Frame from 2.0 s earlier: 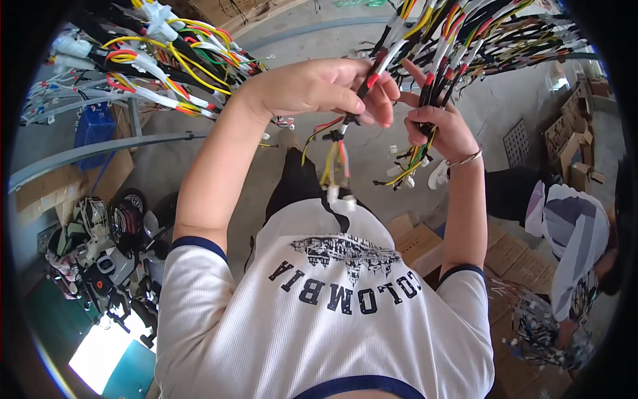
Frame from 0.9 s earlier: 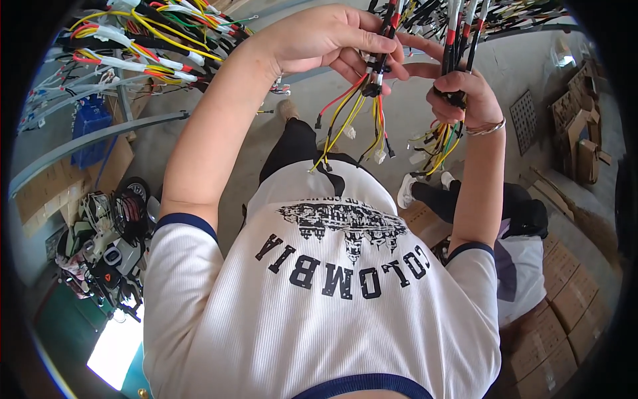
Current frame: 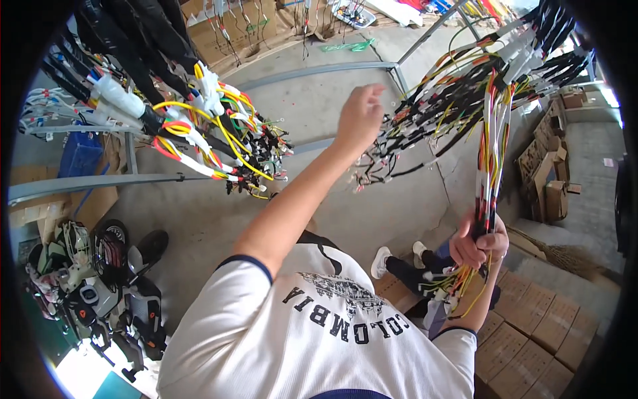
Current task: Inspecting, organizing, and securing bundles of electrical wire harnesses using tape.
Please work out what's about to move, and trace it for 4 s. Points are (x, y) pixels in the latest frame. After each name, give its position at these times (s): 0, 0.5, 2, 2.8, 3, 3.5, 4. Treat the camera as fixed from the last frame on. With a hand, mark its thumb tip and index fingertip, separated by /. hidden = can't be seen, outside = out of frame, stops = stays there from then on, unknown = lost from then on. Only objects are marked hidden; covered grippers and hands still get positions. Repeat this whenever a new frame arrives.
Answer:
bundle of black wire harnesses with coloured leads: (496, 115) (509, 120) (513, 122) (512, 120) (510, 117) (485, 106) (458, 143)
left hand: (386, 107)/(384, 91) (408, 104)/(410, 97) (416, 114)/(418, 108) (412, 104)/(422, 94) (418, 118)/(413, 110) (367, 106)/(355, 103) (402, 175)/(412, 172)
right hand: (484, 244)/(465, 231) (494, 248)/(479, 234) (491, 247)/(476, 231) (488, 248)/(470, 231) (484, 248)/(468, 231) (448, 215)/(446, 205) (421, 212)/(413, 206)

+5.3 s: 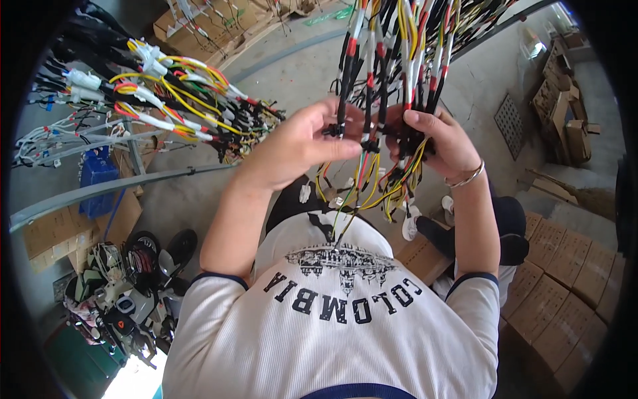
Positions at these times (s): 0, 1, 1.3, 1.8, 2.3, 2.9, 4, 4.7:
bundle of black wire harnesses with coloured leads: (411, 45) (403, 25) (407, 19) (404, 7) (404, 8) (394, 12) (397, 20) (392, 37)
left hand: (358, 148)/(363, 119) (358, 159)/(364, 123) (370, 140)/(374, 120) (347, 76)/(361, 92) (363, 109)/(369, 83) (331, 134)/(335, 86) (346, 138)/(343, 114) (348, 156)/(342, 124)
right hand: (407, 114)/(385, 118) (415, 117)/(396, 101) (407, 116)/(390, 100) (407, 120)/(392, 100) (374, 116)/(370, 106) (379, 132)/(364, 121) (384, 110)/(364, 98) (399, 115)/(370, 104)

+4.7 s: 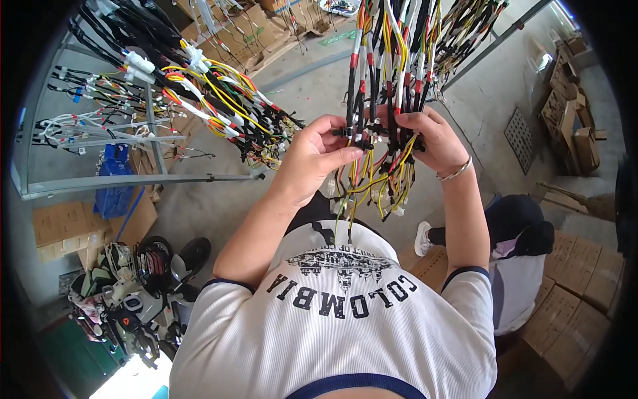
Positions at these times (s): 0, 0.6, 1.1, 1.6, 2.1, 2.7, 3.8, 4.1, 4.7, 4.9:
bundle of black wire harnesses with coloured leads: (394, 50) (393, 55) (392, 59) (392, 63) (391, 50) (425, 51) (438, 13) (450, 21) (380, 38) (372, 6)
left hand: (359, 153)/(354, 126) (375, 155)/(376, 123) (384, 148)/(379, 117) (369, 140)/(373, 112) (376, 154)/(388, 118) (315, 125)/(307, 110) (349, 180)/(390, 163) (390, 202)/(399, 179) (367, 143)/(361, 140) (367, 103)/(364, 103)
right hand: (402, 117)/(378, 109) (414, 123)/(388, 108) (432, 125)/(399, 112) (446, 108)/(389, 109) (373, 116)/(367, 110) (435, 146)/(432, 141) (479, 165)/(470, 151) (459, 125)/(452, 114) (465, 106)/(483, 61) (509, 218)/(502, 206)

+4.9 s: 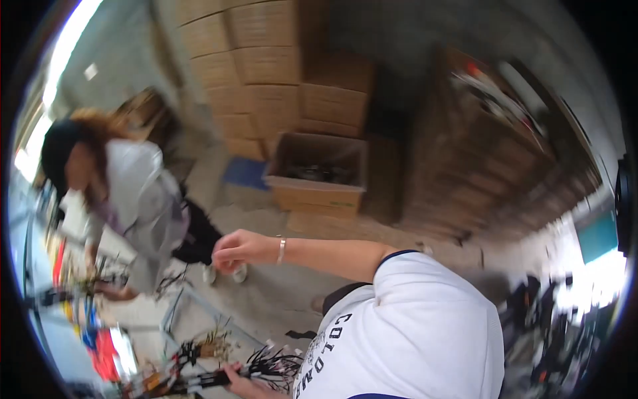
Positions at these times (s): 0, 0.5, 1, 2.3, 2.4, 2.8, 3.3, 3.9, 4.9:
bundle of black wire harnesses with coloured leads: (159, 382) (191, 379) (174, 386) (165, 381) (174, 384) (189, 396) outside outside hidden
roll of black tape: hidden (494, 116) hidden hidden hidden hidden hidden (150, 352) (98, 375)
left hand: (225, 363)/(227, 364) (218, 372)/(225, 372) (240, 371)/(243, 373) (273, 389)/outside (280, 386)/outside (289, 381)/(298, 389) outside unknown
right hand: (224, 256)/(222, 260) (490, 122)/(490, 119) (482, 108)/(484, 107) (206, 381)/(204, 388) (213, 382)/(217, 390) (233, 391)/outside (221, 397)/outside (161, 361)/(150, 356) (112, 376)/(95, 370)

